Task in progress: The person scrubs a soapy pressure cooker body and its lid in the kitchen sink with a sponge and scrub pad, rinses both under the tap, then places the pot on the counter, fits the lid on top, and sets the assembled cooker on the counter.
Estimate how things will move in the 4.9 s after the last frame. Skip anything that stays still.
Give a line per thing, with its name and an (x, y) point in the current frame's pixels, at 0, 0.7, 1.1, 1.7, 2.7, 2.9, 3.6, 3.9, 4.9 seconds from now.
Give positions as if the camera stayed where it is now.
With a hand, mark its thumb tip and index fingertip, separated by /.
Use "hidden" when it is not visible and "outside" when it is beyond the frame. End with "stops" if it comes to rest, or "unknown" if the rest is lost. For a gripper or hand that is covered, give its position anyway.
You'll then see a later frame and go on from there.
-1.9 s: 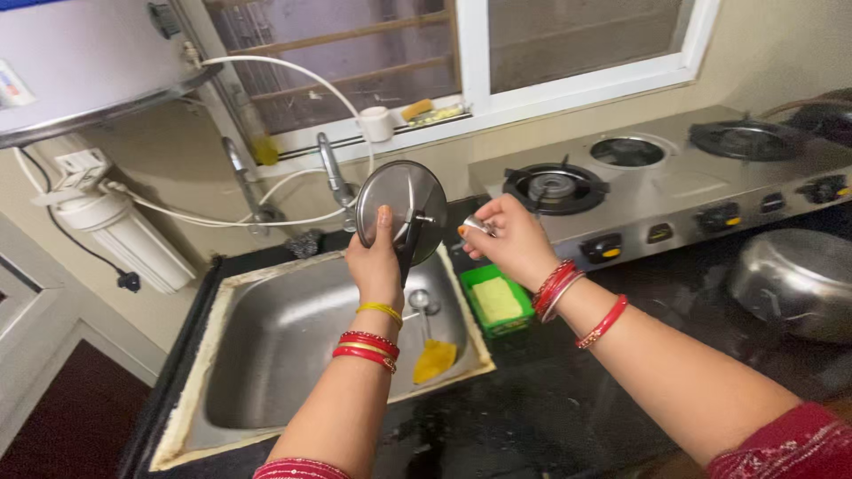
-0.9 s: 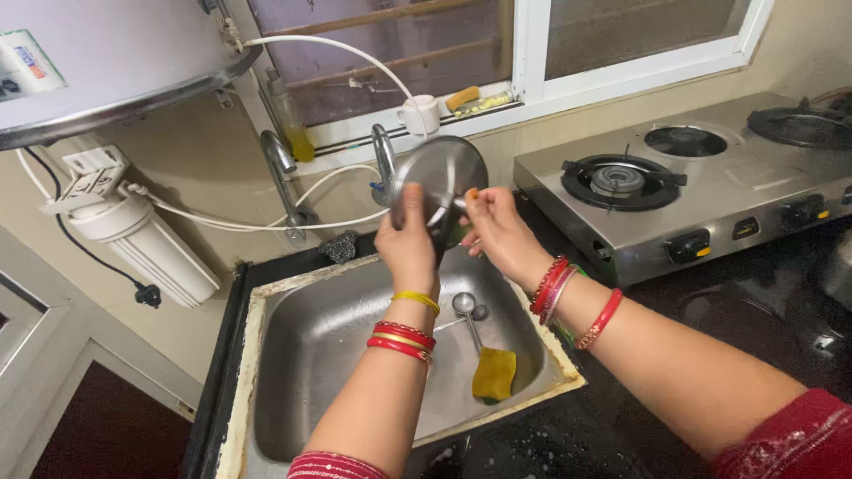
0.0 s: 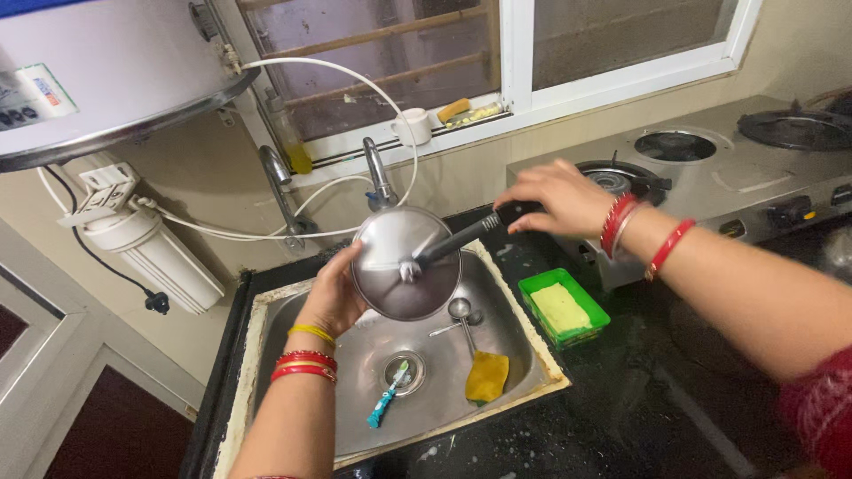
steel pressure cooker lid with black handle: (406, 263) (470, 274) (518, 263) (470, 292) (411, 276) (410, 267) (410, 275) (420, 269) (419, 278)
small metal cooker whistle weight: (409, 270) (499, 276) (549, 260) (500, 288) (430, 257) (415, 245) (417, 255) (422, 250) (434, 266)
black rubber gasket ring: (716, 331) (716, 331) (720, 329) (605, 185) (388, 285) (393, 273) (401, 266) (412, 261) (410, 269)
left hand: (361, 243)/(387, 240) (460, 244)/(461, 242) (502, 232)/(500, 231) (455, 260)/(452, 256) (365, 260)/(380, 260) (360, 259)/(372, 254) (384, 267)/(383, 267) (394, 268)/(390, 266) (393, 275)/(393, 268)
right hand: (514, 234)/(500, 208) (635, 247)/(645, 247) (682, 351)/(693, 350) (595, 118)/(598, 119) (418, 292)/(417, 284) (424, 316)/(417, 303) (398, 234)/(388, 217) (395, 237)/(386, 227) (405, 243)/(398, 240)

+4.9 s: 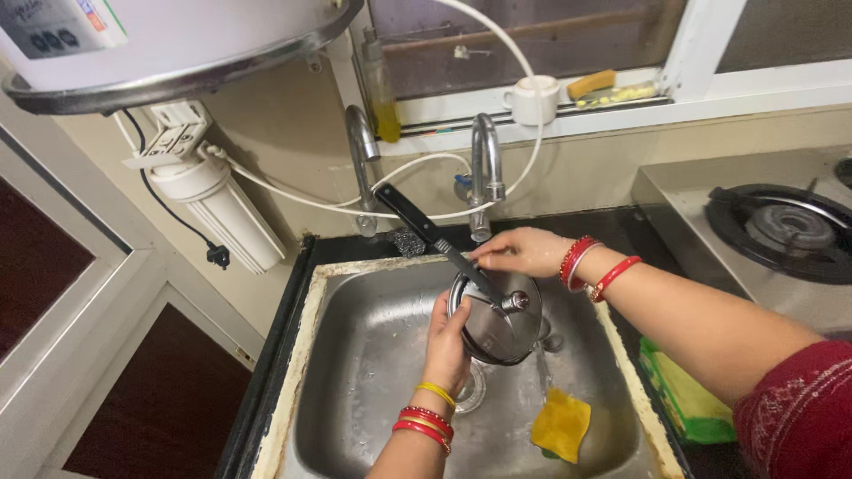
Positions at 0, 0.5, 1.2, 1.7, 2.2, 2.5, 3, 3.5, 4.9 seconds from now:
steel pressure cooker lid with black handle: (497, 311) (544, 334) (499, 315) (498, 296) (475, 259) (452, 260) (428, 284) (447, 297) (508, 298)
small metal cooker whistle weight: (518, 301) (566, 319) (525, 325) (530, 301) (498, 243) (468, 228) (444, 261) (490, 302) hidden
black rubber gasket ring: (495, 314) (544, 335) (498, 311) (498, 296) (475, 259) (452, 260) (428, 284) (448, 292) hidden
left hand: (465, 301)/(465, 289) (489, 277)/(507, 270) (443, 275)/(457, 275) (438, 271)/(449, 264) (417, 263)/(426, 247) (405, 284)/(397, 259) (386, 294)/(381, 283) (451, 299)/(442, 302) (502, 253)/(499, 256)
right hand: (487, 262)/(476, 253) (507, 262)/(503, 257) (533, 244)/(518, 237) (548, 254)/(531, 245) (539, 267)/(521, 256) (497, 297)/(489, 282) (529, 362)/(538, 349) (529, 282)/(504, 340) (550, 393)/(524, 370)

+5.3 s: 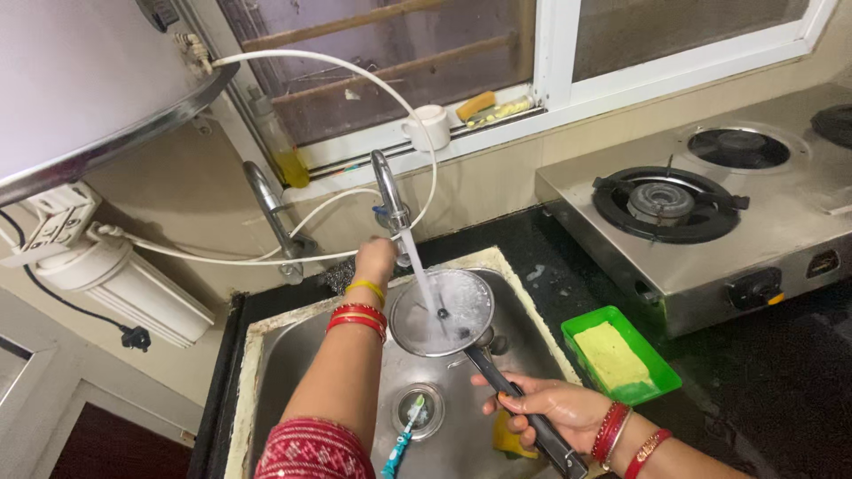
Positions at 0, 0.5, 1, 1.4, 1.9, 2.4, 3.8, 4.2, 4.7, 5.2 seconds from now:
steel pressure cooker lid with black handle: (442, 313) (459, 295) (428, 306) (443, 281) (462, 269) (551, 245) (784, 218) (792, 228) (840, 250) (843, 248)
small metal cooker whistle weight: hidden (487, 287) (461, 279) (490, 278) (508, 279) (608, 254) outside outside outside outside
black rubber gasket ring: hidden (456, 295) (425, 303) (441, 280) (460, 269) (550, 244) (782, 218) (790, 227) (840, 250) (843, 248)
left hand: (397, 246)/(400, 243) (455, 349)/(468, 363) (486, 365)/(491, 359) (468, 360)/(468, 359) (474, 358)/(474, 358) (559, 334)/(554, 336) (799, 320)/(783, 315) (810, 325)/(796, 328) outside outside
right hand: (504, 395)/(478, 378) (514, 390)/(511, 356) (489, 466)/(474, 395) (534, 370)/(542, 352) (558, 365)/(563, 343) (663, 397)/(656, 352) outside outside outside outside

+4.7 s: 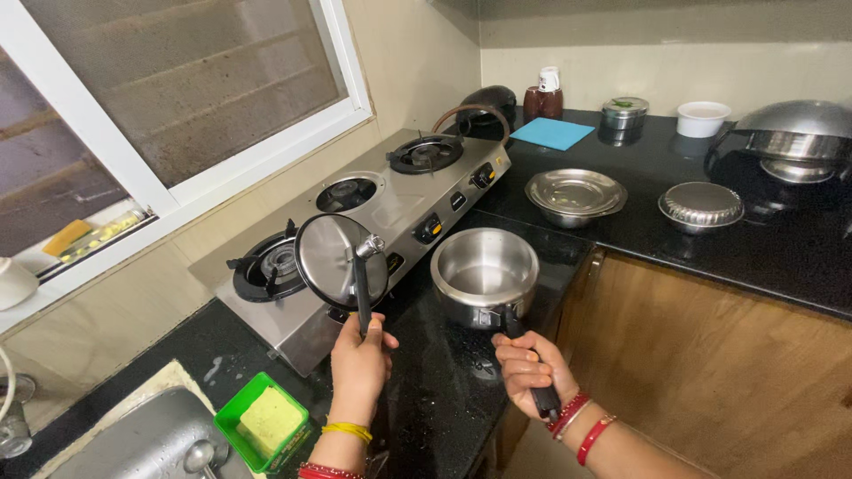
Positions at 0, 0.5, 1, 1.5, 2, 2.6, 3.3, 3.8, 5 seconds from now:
steel pressure cooker lid with black handle: (341, 262) (333, 263) (325, 247) (381, 264) (478, 263) (478, 258) (476, 261) (478, 255) (470, 256)
steel pressure cooker pot: (485, 275) (478, 276) (477, 279) (481, 274) (482, 293) (478, 284) (474, 287) (477, 281) (469, 281)
small metal cooker whistle weight: (373, 245) (363, 243) (353, 218) (404, 227) (477, 235) (475, 229) stops
black rubber gasket ring: (341, 262) (333, 263) (325, 247) (381, 266) hidden hidden hidden hidden hidden
left hand: (376, 320)/(383, 320) (369, 319)/(379, 320) (400, 295)/(394, 279) (491, 334)/(516, 347) (427, 321)/(434, 354) (495, 325)/(520, 338) (523, 319)/(542, 320) (526, 317)/(541, 317) (513, 314)/(534, 317)
right hand: (518, 338)/(512, 339) (486, 335)/(485, 353) (410, 374)/(416, 319) (486, 326)/(486, 321) (556, 297)/(568, 284) (528, 296)/(545, 275) (518, 315)/(539, 302) (517, 309)/(535, 299) (508, 308)/(526, 290)

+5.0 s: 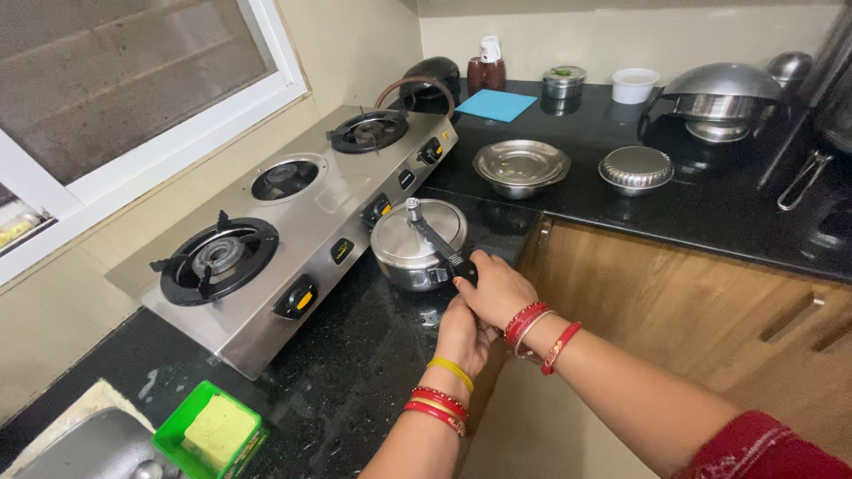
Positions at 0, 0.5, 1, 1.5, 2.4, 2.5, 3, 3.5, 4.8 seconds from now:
steel pressure cooker lid with black handle: (419, 233) (420, 230) (430, 227) (415, 242) (417, 236) (415, 226) (415, 123) (497, 49) (543, 47)
steel pressure cooker pot: (421, 258) (422, 257) (434, 254) (423, 266) (421, 258) (419, 247) (418, 147) (499, 71) (541, 61)
small metal cooker whistle weight: (413, 208) (413, 208) (413, 208) (403, 219) (405, 221) (404, 212) (396, 118) (475, 48) (549, 29)
blue square cloth: (497, 105) (497, 105) (497, 105) (497, 105) (497, 105) (497, 105) (497, 105) (497, 105) (489, 124)
left hand: (466, 287)/(486, 289) (507, 333)/(477, 302) (526, 340)/(484, 297) (423, 294)/(399, 285) (363, 259)/(380, 267) (362, 252)/(382, 259) (349, 161)/(355, 168) (433, 78)/(434, 91) (499, 134)/(496, 139)
right hand: (459, 283)/(477, 264) (452, 282)/(476, 263) (457, 280)/(478, 258) (486, 256)/(479, 235) (470, 243)/(488, 239) (468, 233)/(487, 229) (471, 148)/(489, 146) (537, 81)/(553, 86) (570, 70)/(583, 79)

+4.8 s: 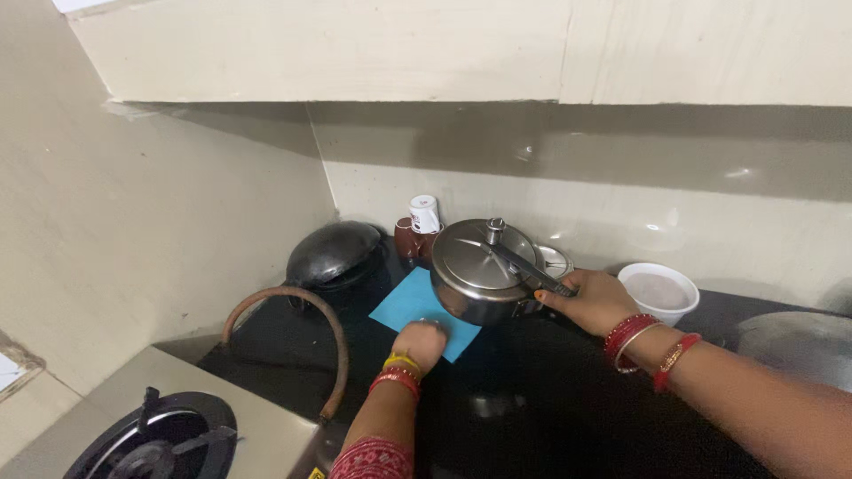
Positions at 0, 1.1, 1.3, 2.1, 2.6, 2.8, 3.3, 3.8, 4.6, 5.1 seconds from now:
steel pressure cooker lid with black handle: (486, 259) (427, 270) (451, 279) stops
steel pressure cooker pot: (483, 283) (434, 290) (466, 288) stops
small metal cooker whistle weight: (495, 228) (423, 260) hidden hidden hidden hidden hidden hidden hidden hidden
blue square cloth: (423, 311) (399, 367) (399, 380) hidden hidden hidden hidden hidden hidden (434, 341)
left hand: (434, 342)/(432, 344) (387, 423)/(398, 402) (346, 469)/(345, 439) unknown
right hand: (537, 299)/(562, 310) (442, 287)/(463, 251) (333, 329)/(350, 288) unknown

